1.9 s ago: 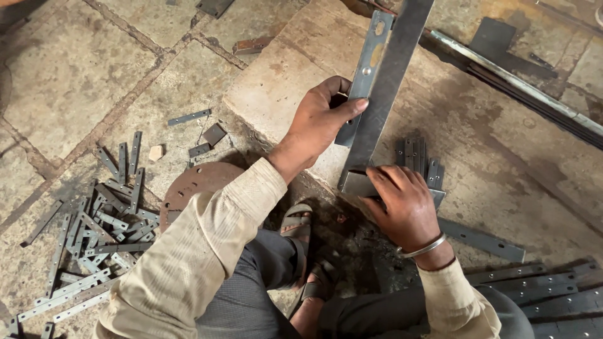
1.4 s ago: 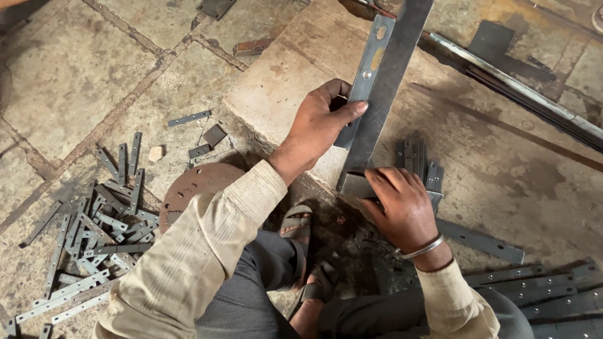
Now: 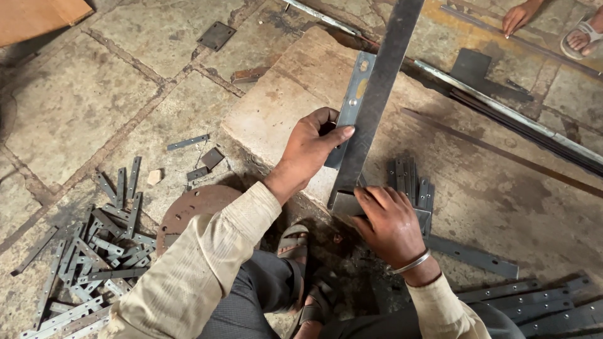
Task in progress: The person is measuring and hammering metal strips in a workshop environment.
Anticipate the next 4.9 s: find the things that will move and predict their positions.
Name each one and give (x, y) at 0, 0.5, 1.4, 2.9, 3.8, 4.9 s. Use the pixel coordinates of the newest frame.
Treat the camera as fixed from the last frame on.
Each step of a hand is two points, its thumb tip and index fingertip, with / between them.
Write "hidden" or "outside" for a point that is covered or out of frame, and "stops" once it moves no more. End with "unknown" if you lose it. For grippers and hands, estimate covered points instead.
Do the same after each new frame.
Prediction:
steel hinge strip with holes: (351, 109) (355, 104) (336, 115) (348, 110) stops
steel try square: (374, 105) (378, 102) (400, 113) (371, 106) stops
left hand: (351, 129)/(348, 131) (354, 130)/(352, 125) (333, 114)/(341, 117) (345, 130)/(340, 132) (348, 134)/(341, 137) (348, 132)/(341, 138)
right hand: (353, 219)/(357, 190) (358, 217)/(361, 188) (362, 208)/(375, 183) (348, 219)/(352, 191) stops

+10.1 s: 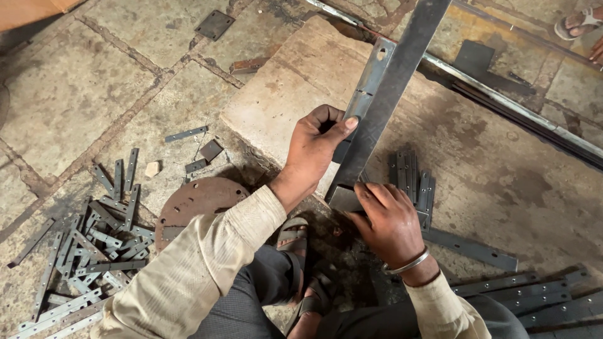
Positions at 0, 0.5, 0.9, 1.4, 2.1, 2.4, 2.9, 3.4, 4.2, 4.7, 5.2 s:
steel hinge strip with holes: (361, 99) (341, 95) (342, 98) (352, 87) (347, 88) (347, 87) (350, 85) (349, 85) (358, 75) (372, 112) (365, 147)
steel try square: (388, 96) (425, 113) (446, 168) (459, 179) (459, 177) (462, 177) (461, 176) (461, 176) (467, 179) (471, 171) (471, 171)
left hand: (354, 120)/(340, 134) (338, 106)/(334, 121) (341, 94)/(343, 113) (347, 78)/(357, 100) (342, 77)/(353, 102) (342, 75)/(352, 101) (345, 78)/(355, 101) (345, 77)/(356, 100) (362, 92)/(362, 96) (379, 122)/(377, 121) (333, 153)/(320, 140)
right hand: (350, 215)/(358, 185) (376, 190)/(388, 171) (408, 199)/(417, 197) (418, 207)/(427, 205) (418, 205)/(431, 203) (420, 204)/(433, 202) (422, 204)/(433, 202) (423, 204)/(432, 200) (416, 190)/(435, 186) (401, 151)/(402, 138) (396, 156)/(399, 149)

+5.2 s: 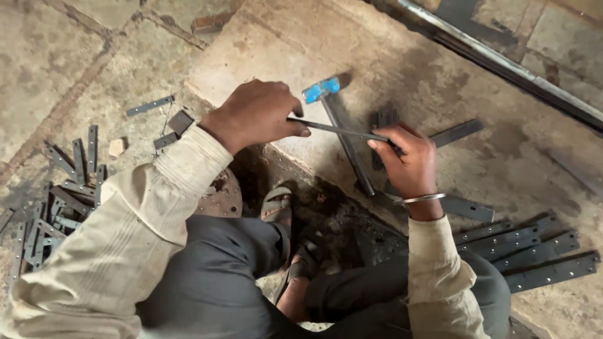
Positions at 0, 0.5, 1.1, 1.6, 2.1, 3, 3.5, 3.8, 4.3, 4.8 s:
steel hinge strip with holes: (341, 131) (289, 155) (294, 157) (295, 158) (291, 156) (289, 125) (311, 68) (339, 80) (369, 93) (356, 109)
steel try square: (448, 137) (448, 137) (448, 137) (448, 137) (448, 137) (451, 153) (438, 75) (386, 72) (395, 87) (390, 86)
hammer with blue head: (341, 134) (331, 139) (317, 169) (319, 156) (342, 142) (359, 166) stops
left hand: (306, 137)/(292, 122) (279, 174)/(276, 178) (279, 181)/(279, 179) (281, 183)/(279, 176) (278, 178)/(278, 181) (292, 129)/(300, 134) (314, 94)/(319, 101) (342, 111)/(340, 116) (366, 126)/(356, 130) (354, 140)/(347, 143)
right hand: (374, 141)/(377, 134) (349, 165)/(363, 149) (333, 188)/(339, 200) (330, 170)/(339, 183) (342, 160)/(347, 175) (412, 192)/(434, 189) (391, 155)/(414, 143) (367, 202)/(376, 171) (376, 207)/(379, 178) (365, 217)/(368, 185)

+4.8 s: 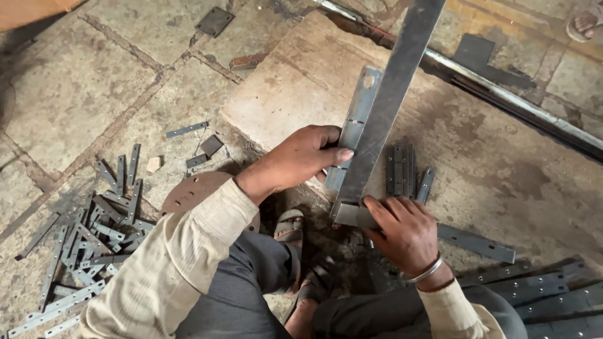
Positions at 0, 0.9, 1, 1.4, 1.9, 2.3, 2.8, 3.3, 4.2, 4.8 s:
steel hinge strip with holes: (353, 128) (349, 137) (349, 137) (347, 136) (336, 98) (355, 113) (364, 118) (367, 121) stops
left hand: (350, 154)/(346, 158) (346, 160)/(344, 164) (347, 160)/(344, 164) (345, 161)/(344, 162) (318, 106)/(343, 120) (351, 127)/(348, 132) (362, 139)/(356, 136) (363, 141)/(356, 138) (362, 143)/(354, 145) (358, 143)/(353, 144)

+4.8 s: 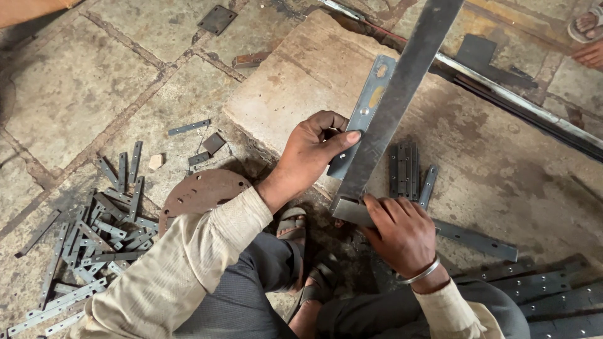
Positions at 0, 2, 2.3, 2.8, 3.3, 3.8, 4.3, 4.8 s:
steel hinge strip with holes: (363, 117) (122, 247) (115, 253) (119, 252) (150, 238) hidden hidden hidden
steel try square: (392, 109) hidden hidden hidden hidden (455, 184) (458, 217) (476, 234)
left hand: (356, 136)/(351, 138) (128, 251)/(144, 258) (121, 257)/(138, 265) (125, 256)/(140, 261) (158, 238)/(176, 235) (134, 243)/(158, 235) (137, 162)/(174, 152) (292, 152)/(294, 154)

